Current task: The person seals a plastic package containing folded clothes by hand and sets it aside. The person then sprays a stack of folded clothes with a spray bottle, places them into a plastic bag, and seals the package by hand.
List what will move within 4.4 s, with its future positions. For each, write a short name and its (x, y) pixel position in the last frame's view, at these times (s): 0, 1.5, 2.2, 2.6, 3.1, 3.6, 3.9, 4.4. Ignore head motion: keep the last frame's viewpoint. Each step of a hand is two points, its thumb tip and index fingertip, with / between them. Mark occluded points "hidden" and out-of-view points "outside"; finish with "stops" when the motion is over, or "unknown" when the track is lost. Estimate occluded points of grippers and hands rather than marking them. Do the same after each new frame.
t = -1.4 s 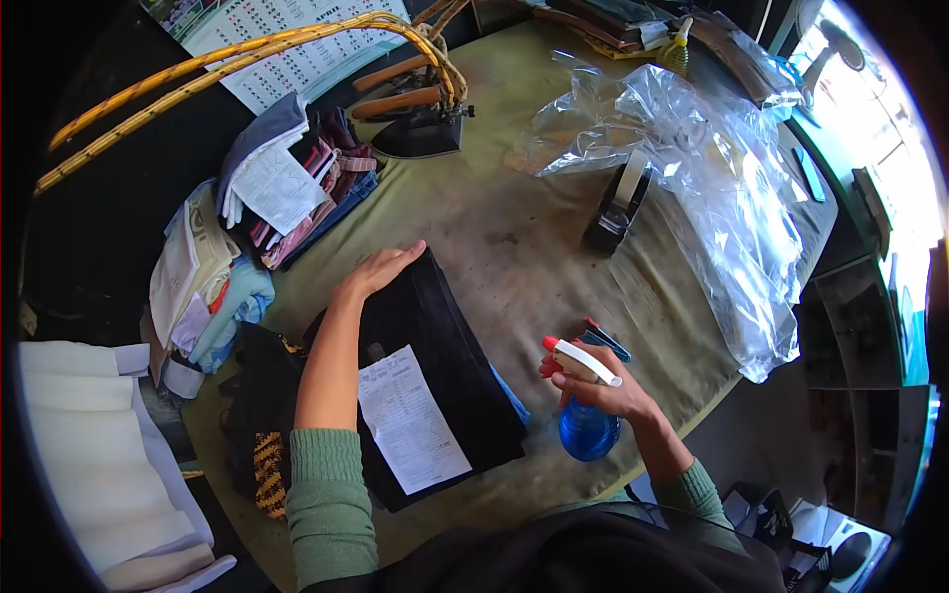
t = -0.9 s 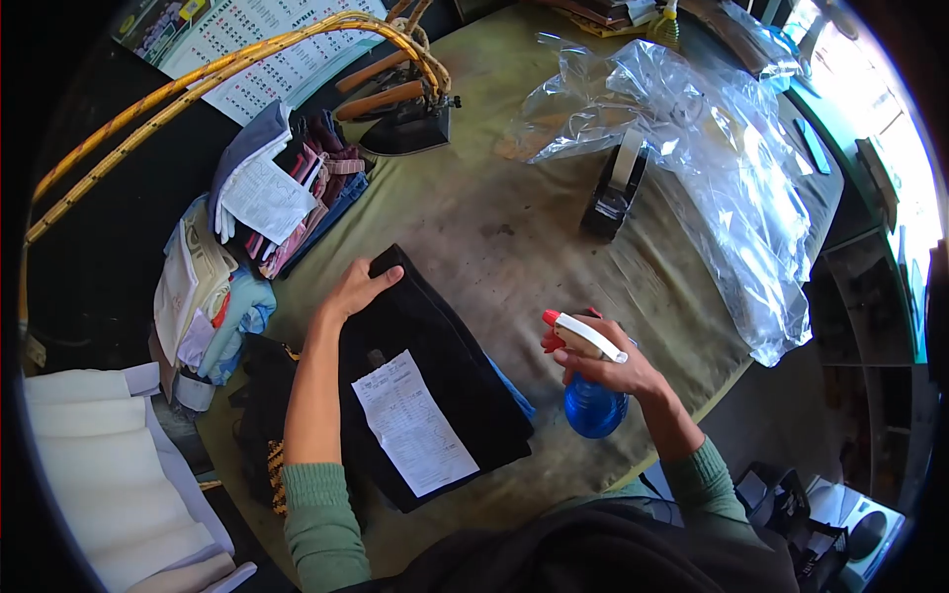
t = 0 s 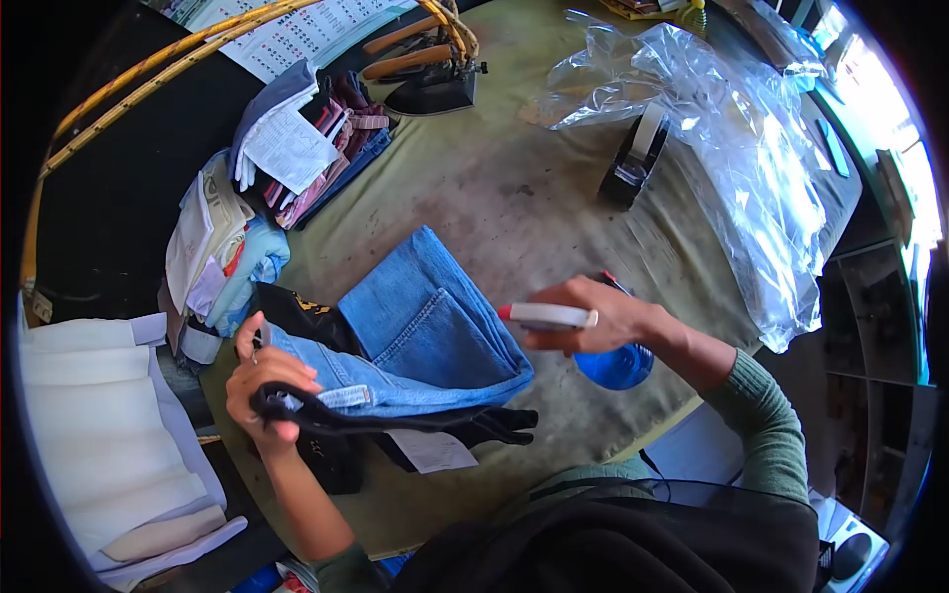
blue spray bottle: (605, 351) (599, 317) (580, 428) (604, 373) (605, 395) (490, 343) (450, 381) (528, 484)
stack of folded black and blue trousers with receipt: (415, 363) (421, 372) (358, 410) (414, 355) (402, 335) stops
left hand: (290, 450)/(298, 390) (336, 250)/(329, 248) (206, 376)/(234, 348) (320, 231)/(319, 231) (289, 318)/(283, 299) (298, 402)/(312, 372) (264, 402)/(288, 367) (312, 407)/(330, 382)
right hand: (531, 347)/(516, 327) (540, 275)/(542, 267) (513, 430)/(520, 417) (538, 357)/(526, 333) (535, 375)/(531, 361) (381, 336)/(397, 319) (347, 392)/(354, 364) (441, 495)/(448, 474)

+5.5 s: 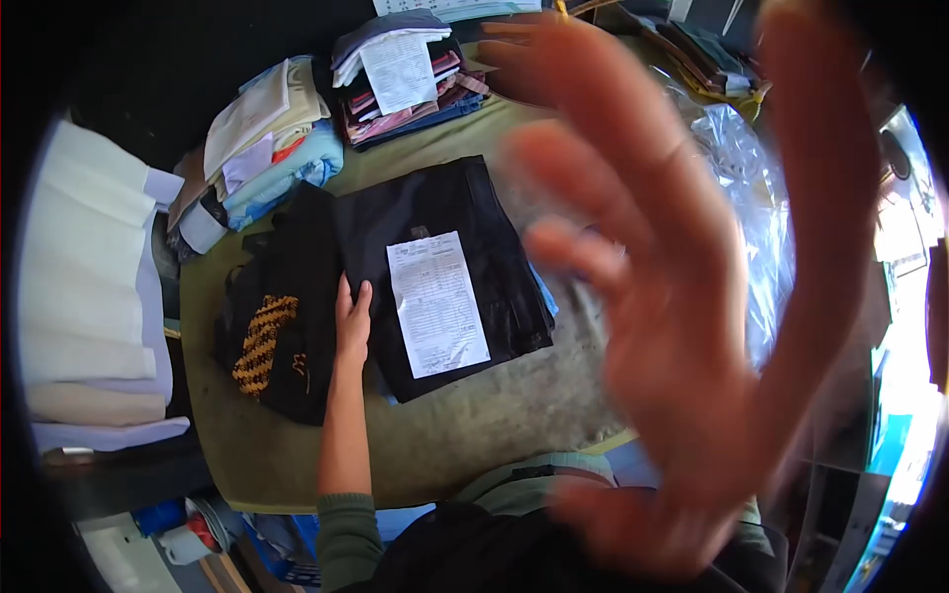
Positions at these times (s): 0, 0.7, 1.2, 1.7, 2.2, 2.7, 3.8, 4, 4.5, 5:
left hand: (375, 282)/(365, 267) (370, 273)/(355, 262) (399, 299)/(382, 282) (456, 310)/(438, 277) (481, 328)/(474, 298) (703, 377)/(707, 360) (748, 293)/(745, 285) (767, 285)/(766, 278) (814, 292)/(818, 287) (803, 257)/(799, 244)
right hand: (561, 466)/(669, 3) (377, 235)/(415, 65) (496, 297)/(498, 264) (514, 364)/(506, 323) (632, 386)/(638, 360) (838, 254)/(835, 248) (789, 227)/(786, 214) (789, 228)/(785, 216) (792, 237)/(789, 225) (791, 235)/(792, 233)

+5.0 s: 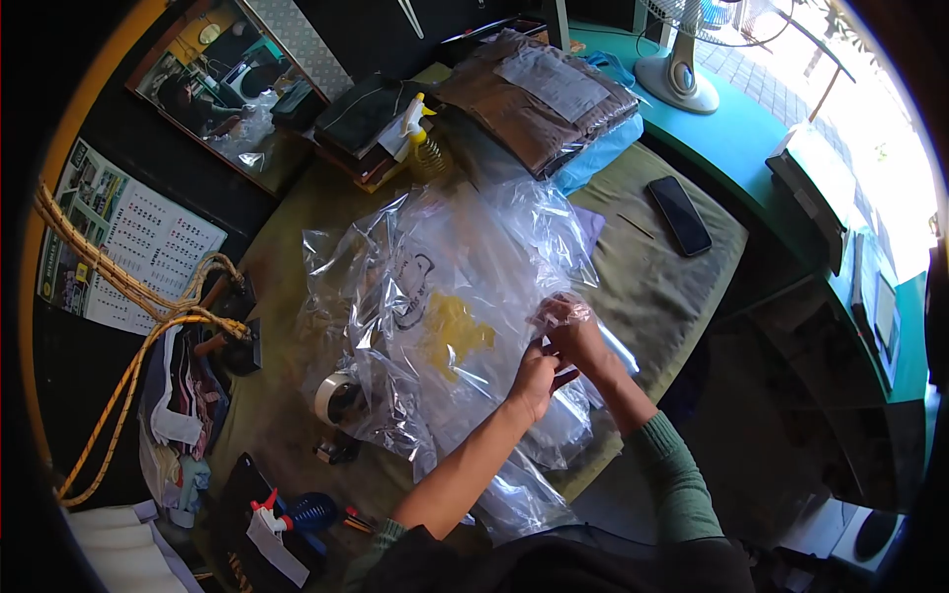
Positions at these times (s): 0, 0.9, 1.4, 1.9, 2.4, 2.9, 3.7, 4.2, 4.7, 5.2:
clear plastic bag: (534, 304) (559, 336) (683, 398) outside outside outside outside outside outside outside
left hand: (563, 357)/(560, 328) (536, 291)/(537, 275) (568, 362)/(556, 341) (362, 561)/(358, 552) outside outside outside outside outside (285, 592)/(285, 591)
right hand: (538, 325)/(540, 318) (607, 334)/(605, 347) (792, 364)/(776, 367) outside outside outside outside outside (316, 584)/(322, 584) (313, 574)/(313, 573)

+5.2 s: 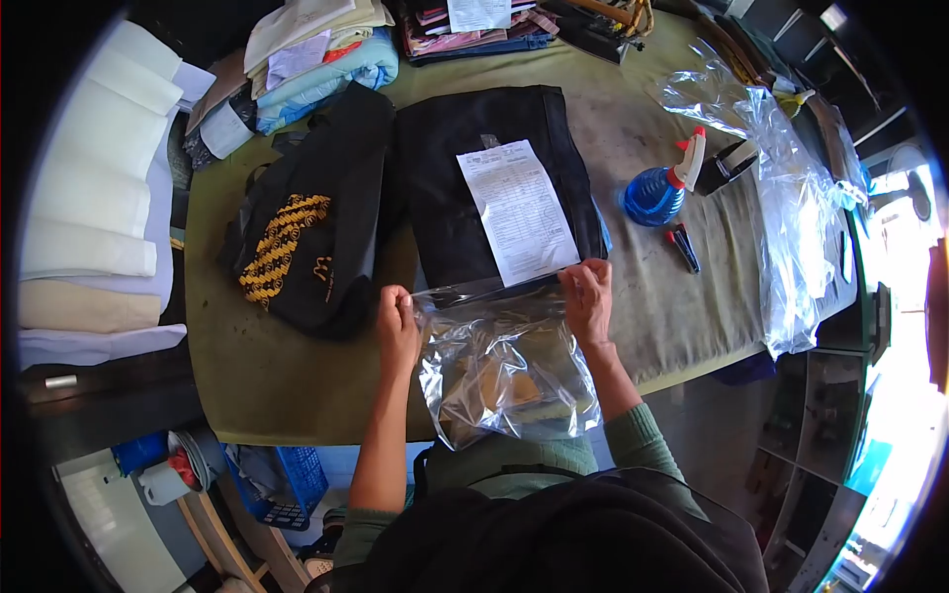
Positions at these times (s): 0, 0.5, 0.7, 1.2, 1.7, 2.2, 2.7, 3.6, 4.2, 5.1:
clear plastic bag: (504, 360) (511, 350) (516, 337) (509, 333) (524, 328) (565, 335) (584, 330) (558, 321) (565, 320) (570, 318)
left hand: (405, 296)/(405, 295) (421, 281)/(424, 284) (425, 261)/(426, 267) (425, 251)/(424, 255) (429, 258)/(425, 256) (598, 242)/(623, 219) (583, 239)/(594, 228) (581, 240)/(588, 249) (585, 237)/(598, 242) (580, 230)/(589, 233)
right hand: (562, 274)/(566, 272) (587, 257)/(590, 255) (594, 249)/(596, 248) (592, 244)/(597, 244) (596, 240)/(601, 238) (598, 245)/(605, 240) (617, 266)/(619, 237) (597, 273)/(594, 264) (601, 271)/(595, 269) (597, 243)/(599, 236)

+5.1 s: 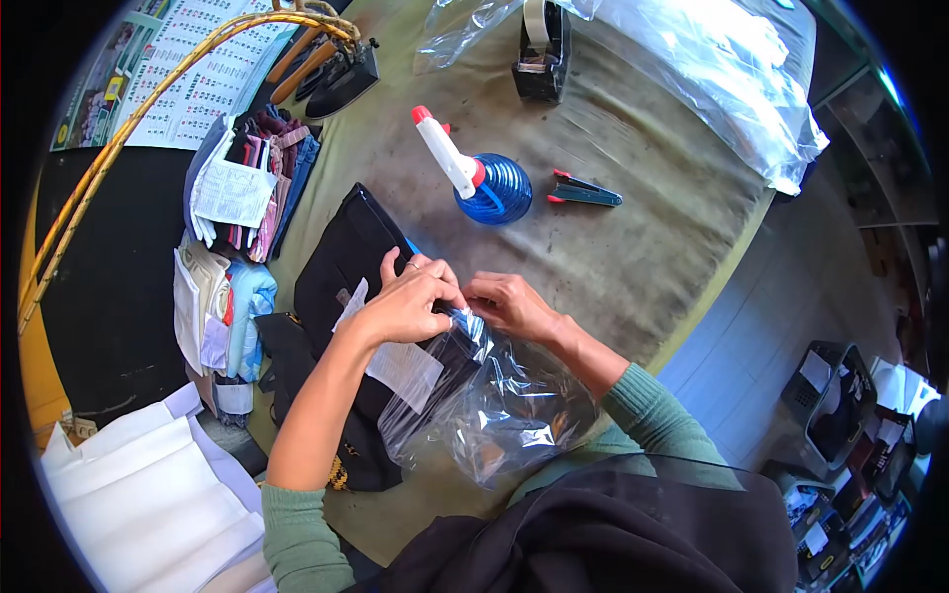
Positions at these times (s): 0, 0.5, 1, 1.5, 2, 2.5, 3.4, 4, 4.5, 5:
stack of folded black and blue trousers with receipt: (384, 323) (394, 316) (394, 316) (394, 316) (394, 316) (386, 324) (376, 319) (369, 319) (355, 324) (366, 310)
clear plastic bag: (494, 403) (478, 414) (462, 422) (466, 412) (469, 410) (452, 415) (438, 407) (432, 393) (428, 378) (429, 350)
left hand: (443, 319)/(459, 303) (371, 405)/(369, 404) (376, 424)/(370, 424) (380, 425)/(376, 424) (386, 416)/(387, 420) (365, 415)/(367, 407) (357, 389)/(348, 386) (349, 383)/(340, 379) (354, 393)/(348, 394) (337, 357)/(338, 356)
right hand: (470, 309)/(466, 300) (480, 304)/(470, 298) (463, 306)/(459, 303) (471, 291)/(465, 280) (469, 295)/(466, 292) (463, 295)/(465, 296) (451, 270)/(452, 270) (454, 265)/(449, 263) (435, 269)/(426, 261) (412, 240)/(415, 233)

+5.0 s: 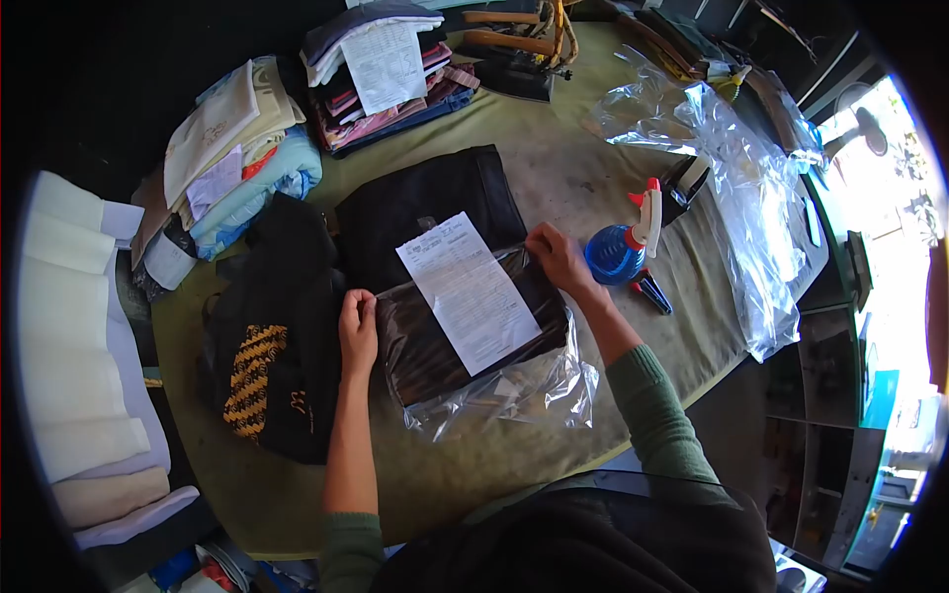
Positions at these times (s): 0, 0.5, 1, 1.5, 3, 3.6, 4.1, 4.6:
stack of folded black and blue trousers with receipt: (449, 273) (450, 273) (447, 298) (484, 401) (521, 382) (524, 369) (535, 383) (530, 381)
clear plastic bag: (486, 344) (478, 343) (482, 343) (497, 308) (510, 353) (523, 368) (533, 382) (528, 380)
black bag with yellow pattern: (274, 338) (274, 338) (271, 348) (270, 432) stops
left hand: (372, 297)/(371, 296) (362, 306)/(365, 308) (357, 349)/(362, 350) (543, 541)/(565, 514) (465, 491)/(465, 487) (407, 346)/(388, 334) (451, 388)/(434, 371) (484, 462)/(475, 449)
right hand: (533, 246)/(535, 242) (537, 251)/(536, 249) (508, 226)/(507, 223) (369, 389)/(362, 385) (630, 407)/(622, 402) (584, 287)/(579, 259) (604, 339)/(602, 308) (620, 415)/(610, 396)

